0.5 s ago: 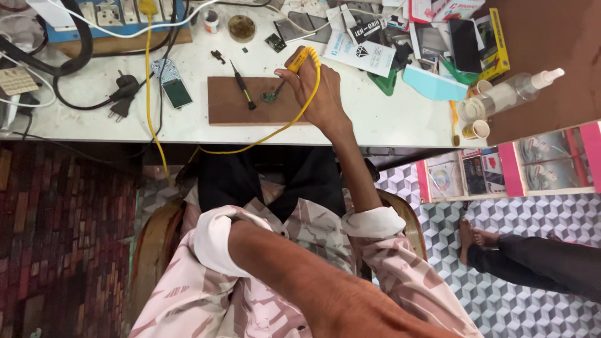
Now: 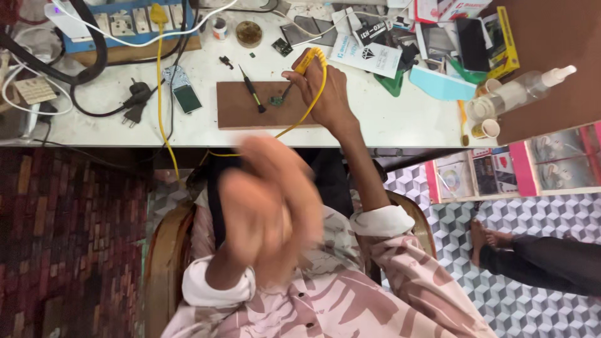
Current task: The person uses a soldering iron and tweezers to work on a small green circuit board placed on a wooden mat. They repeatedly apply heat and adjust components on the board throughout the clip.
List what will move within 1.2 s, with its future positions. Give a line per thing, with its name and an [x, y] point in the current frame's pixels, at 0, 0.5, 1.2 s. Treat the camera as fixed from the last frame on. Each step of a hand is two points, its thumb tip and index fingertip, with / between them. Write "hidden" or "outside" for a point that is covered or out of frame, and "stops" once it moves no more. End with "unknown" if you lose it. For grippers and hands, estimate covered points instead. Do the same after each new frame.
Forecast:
yellow soldering iron: [301, 67] [298, 62] [281, 81]
left hand: [323, 151]/[316, 144] [311, 69]/[301, 50] [282, 69]/[285, 64]
right hand: [284, 72]/[296, 70] [292, 78]/[298, 75] [464, 44]/[503, 43]

